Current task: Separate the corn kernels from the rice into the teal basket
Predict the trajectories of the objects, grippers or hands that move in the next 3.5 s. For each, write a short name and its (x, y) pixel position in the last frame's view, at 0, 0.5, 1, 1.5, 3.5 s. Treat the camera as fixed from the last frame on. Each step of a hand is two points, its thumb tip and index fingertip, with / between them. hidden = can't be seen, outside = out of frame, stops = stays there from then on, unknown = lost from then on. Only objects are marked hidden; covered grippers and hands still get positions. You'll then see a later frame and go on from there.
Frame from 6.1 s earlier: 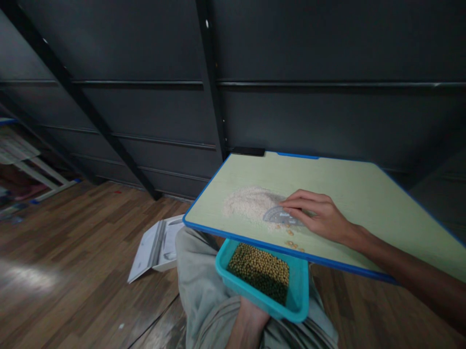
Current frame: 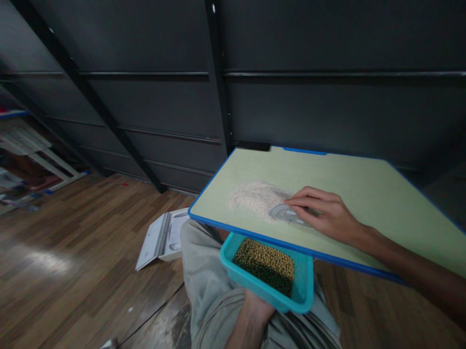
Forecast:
clear plastic protractor: (287, 213) (288, 220) (289, 226) (286, 232) (292, 218)
right hand: (296, 209)/(284, 205) (298, 213)/(286, 211) (296, 219)/(286, 217) (294, 224)/(283, 224) (297, 208)/(288, 208)

